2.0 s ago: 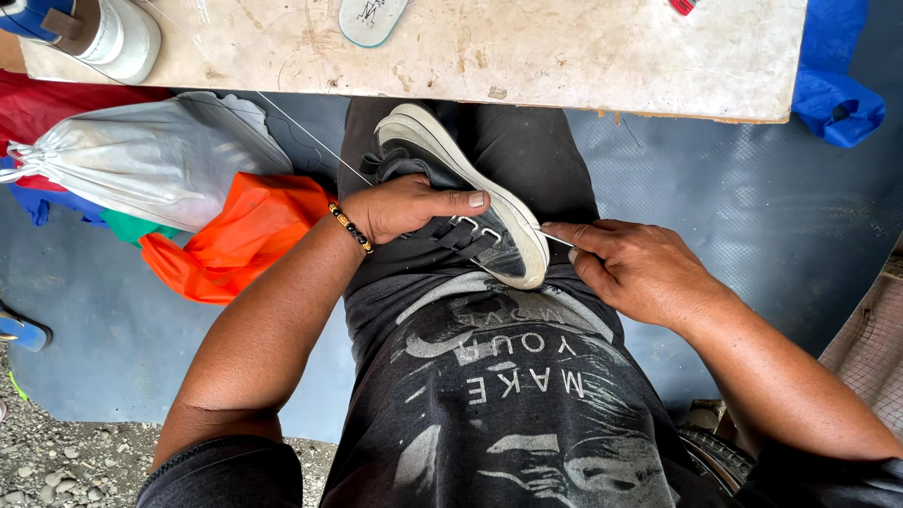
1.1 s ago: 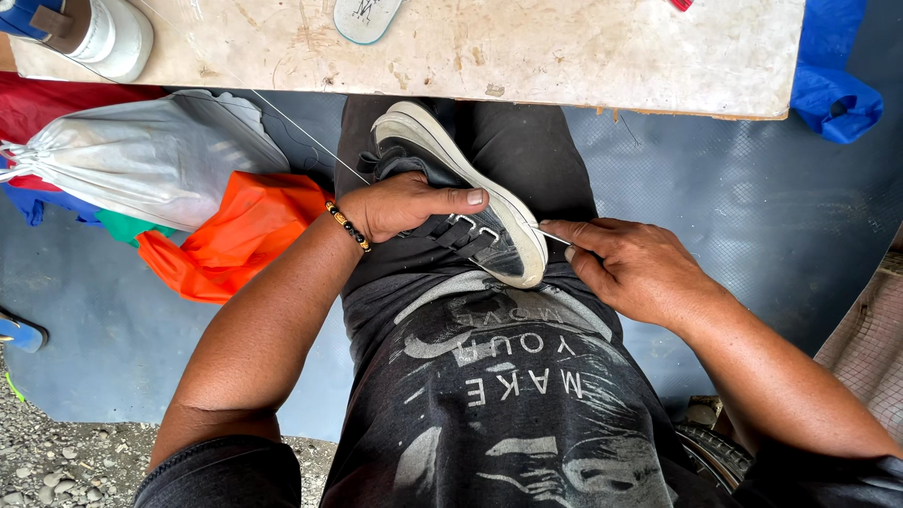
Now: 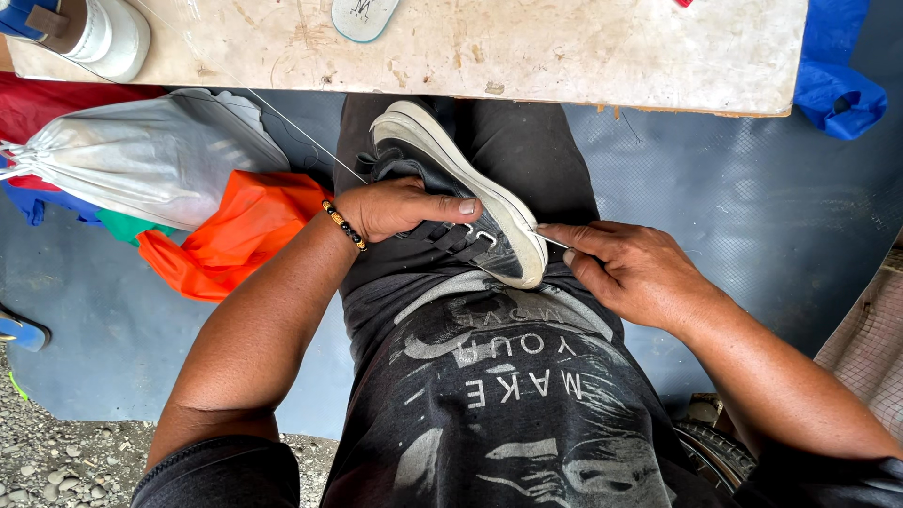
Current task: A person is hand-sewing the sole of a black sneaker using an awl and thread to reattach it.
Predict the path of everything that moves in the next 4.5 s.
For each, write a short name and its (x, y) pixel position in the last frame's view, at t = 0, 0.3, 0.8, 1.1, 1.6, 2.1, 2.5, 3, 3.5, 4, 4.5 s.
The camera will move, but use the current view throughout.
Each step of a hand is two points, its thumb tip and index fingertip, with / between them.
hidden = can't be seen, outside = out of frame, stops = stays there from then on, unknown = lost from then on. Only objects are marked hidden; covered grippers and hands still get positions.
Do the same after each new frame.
black sneaker with white sole: (463, 192) (463, 192) (463, 193) (461, 192) (456, 192) (474, 197) (482, 198) (490, 193) stops
sewing awl: (560, 244) (560, 244) (541, 232) (535, 230) (524, 233) (562, 238) (565, 236) (576, 230) (578, 233) (583, 226) (588, 229)
white thread: (312, 140) (312, 140) (312, 140) (312, 140) (312, 140) (312, 140) (312, 140) (409, 180) (370, 111) (386, 119) (408, 169)
left hand: (473, 209)/(487, 194) (472, 210)/(488, 194) (481, 226)/(500, 207) (484, 237)/(507, 213) (486, 254)/(511, 223) (493, 227)/(511, 213) (499, 214)/(488, 193) (355, 194)/(360, 192) (459, 168)/(466, 174) (448, 186)/(462, 184) (379, 172)/(383, 164)
right hand: (570, 254)/(539, 226) (571, 255)/(539, 226) (572, 257)/(544, 230) (561, 248)/(552, 235) (540, 245)/(544, 240) (569, 242)/(578, 242) (573, 240)/(575, 241) (581, 238)/(569, 233) (579, 237)/(573, 231) (583, 234)/(574, 223) (595, 232)/(583, 225)

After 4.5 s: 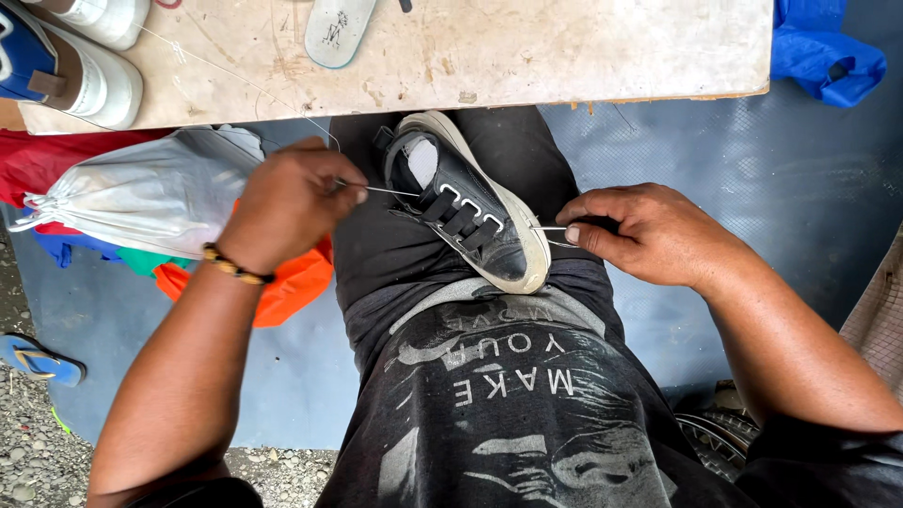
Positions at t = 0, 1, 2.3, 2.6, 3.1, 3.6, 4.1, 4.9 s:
sewing awl: (563, 229) (562, 239) (561, 243) (546, 243) (545, 236) (553, 235) (550, 243) (564, 230)
white thread: (378, 189) (352, 140) (356, 145) (355, 144) (358, 145) (352, 144) (357, 148) (347, 152)
left hand: (357, 193)/(361, 185) (451, 189)/(462, 190) (451, 195)/(461, 194) (452, 192)/(461, 191) (447, 197)/(455, 195) (453, 188)/(461, 186) (456, 185)/(463, 183) (461, 173)/(466, 169)
right hand: (570, 231)/(559, 225) (566, 249)/(548, 230) (548, 245)/(540, 232) (549, 247)/(543, 237) (556, 251)/(552, 238) (550, 244)/(541, 236) (553, 250)/(548, 239) (540, 241)/(582, 240)

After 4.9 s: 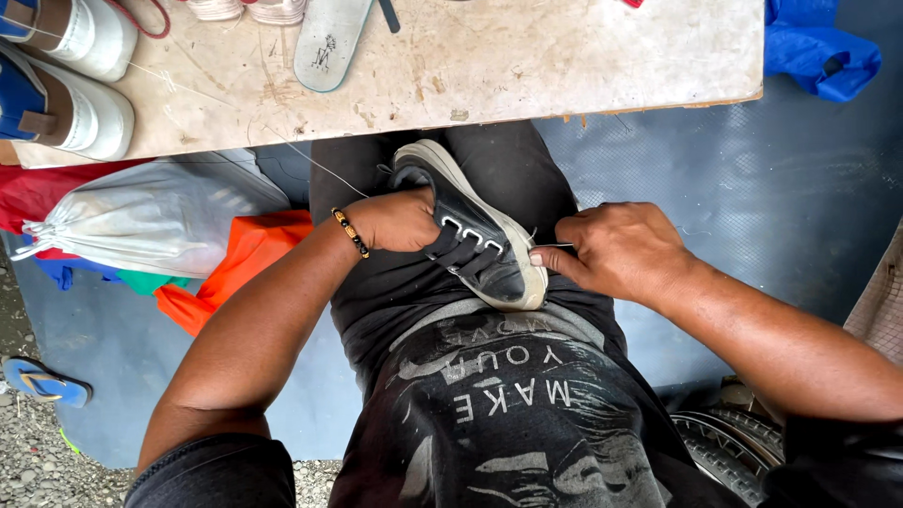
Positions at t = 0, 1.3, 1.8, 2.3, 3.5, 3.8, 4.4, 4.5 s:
black sneaker with white sole: (470, 227) (470, 224) (470, 224) (470, 224) (466, 226) (469, 224) (444, 223) (446, 221)
sewing awl: (560, 246) (562, 240) (561, 237) (617, 241) (559, 248) (580, 248) (557, 269) (556, 261)
white thread: (339, 178) (377, 209) (410, 220) (407, 217) (391, 205) (328, 163) (307, 200) (307, 200)
left hand: (455, 187)/(461, 184) (335, 209)/(332, 182) (393, 229)/(385, 204) (370, 213)/(362, 219) (362, 198)/(328, 210) (427, 190)/(421, 189) (469, 276)/(485, 257) (468, 272)/(489, 251)
right hand: (537, 258)/(578, 255) (567, 245)/(559, 237) (569, 240)/(560, 234) (630, 252)/(614, 240) (534, 263)/(563, 264) (550, 280)/(549, 244) (528, 301)/(522, 254) (528, 295)/(523, 251)

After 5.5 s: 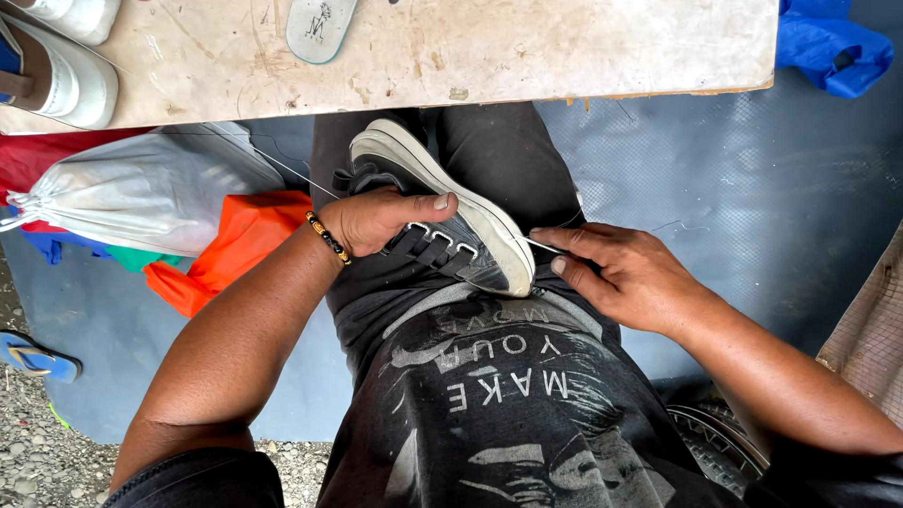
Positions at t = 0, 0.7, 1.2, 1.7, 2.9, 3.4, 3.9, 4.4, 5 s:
sewing awl: (550, 250) (549, 258) (541, 257) (521, 246) (539, 241) (538, 242) stops
white thread: (299, 174) (299, 174) (299, 174) (299, 174) (299, 174) (234, 171) (307, 164) (290, 157) (283, 170)
left hand: (467, 197)/(472, 210) (470, 203)/(471, 210) (468, 207)/(474, 210) (464, 237)/(481, 220) (431, 238)/(397, 207) (302, 340)/(325, 327) (406, 208)/(425, 206) (424, 185)/(444, 181) (425, 193)/(443, 185)
right hand: (558, 259)/(532, 229) (560, 267)/(526, 240) (564, 270)/(528, 241) (552, 268)/(529, 247) (545, 246)/(539, 243) (543, 248)/(538, 247) (539, 249)/(541, 244) (548, 262)/(548, 250) (536, 254)/(538, 249)

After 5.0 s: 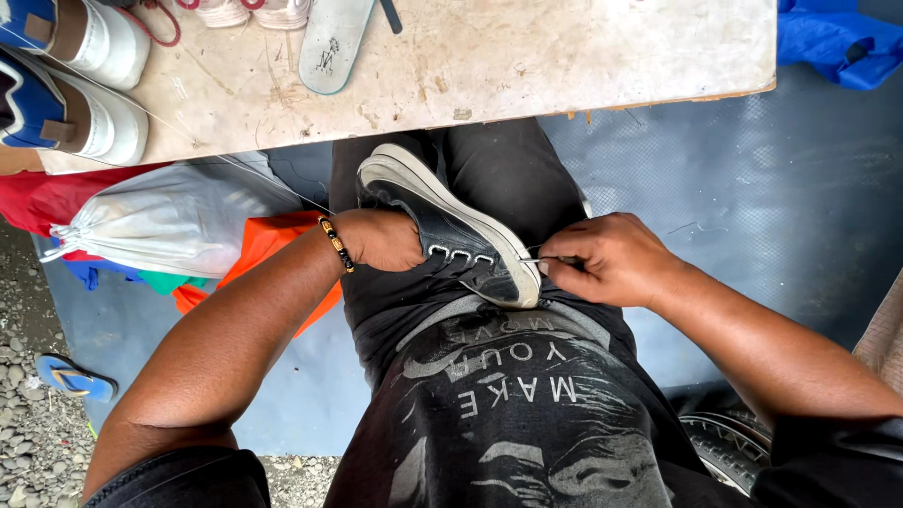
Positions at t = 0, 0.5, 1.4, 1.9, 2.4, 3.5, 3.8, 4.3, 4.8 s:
black sneaker with white sole: (451, 226) (453, 227) (452, 228) (475, 229) stops
sewing awl: (547, 260) (553, 266) (540, 261) (578, 249) (655, 232) (578, 250) (579, 249) (586, 237) (567, 238)
white thread: (299, 196) (299, 195) (303, 196) (327, 188) (337, 191) (412, 226) stops
left hand: (434, 210)/(452, 201) (436, 213)/(452, 200) (429, 215)/(442, 198) (433, 215)/(446, 196) (425, 218)/(409, 225) (401, 232)/(396, 217) (403, 232)/(401, 215) (389, 233)/(387, 216) (395, 230)/(393, 212)
right hand: (543, 266)/(545, 261) (545, 269)/(548, 268) (547, 267)/(560, 271) (555, 263)/(611, 261) (664, 241)/(644, 272) (589, 257)/(579, 251) (591, 256)/(580, 249) (597, 245)/(589, 236) (577, 241)/(566, 232)

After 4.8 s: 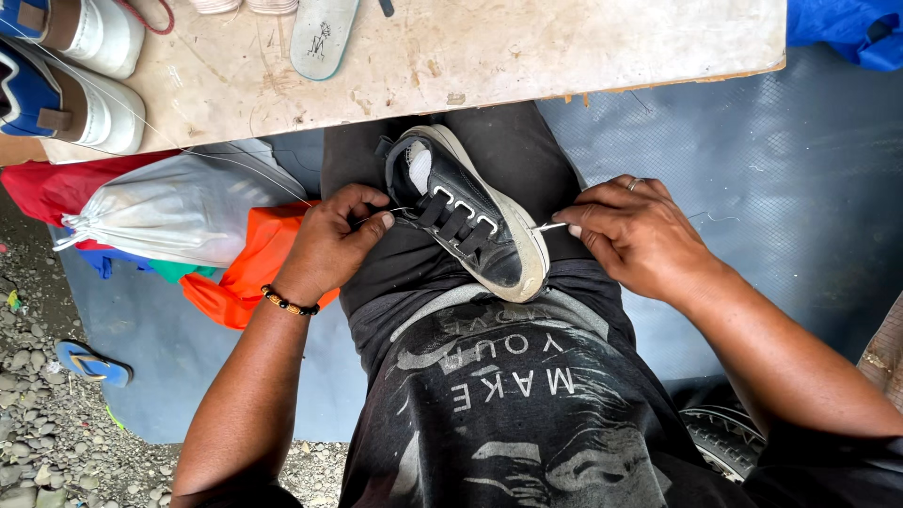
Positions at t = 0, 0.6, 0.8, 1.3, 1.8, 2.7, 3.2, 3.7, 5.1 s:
black sneaker with white sole: (467, 216) (467, 216) (467, 216) (467, 216) (464, 216) (468, 213) (464, 204) (461, 207) (450, 207)
sewing awl: (560, 224) (577, 238) (722, 197) (634, 225) (565, 239) (554, 245) hidden hidden (562, 243)
white thread: (399, 210) (400, 211) (389, 213) (393, 208) (385, 191) (319, 162) stops
left hand: (388, 217)/(386, 199) (386, 217)/(385, 204) (363, 216)/(342, 228) (395, 218)/(393, 198) (361, 183)/(325, 202) outside/(518, 479) unknown
right hand: (570, 227)/(560, 219) (583, 244)/(567, 239) (693, 221)/(662, 199) (613, 249)/(627, 281) (532, 261)/(570, 261) (519, 280)/(519, 205) (516, 270)/(517, 197) (511, 271)/(509, 200) (576, 258)/(551, 234)

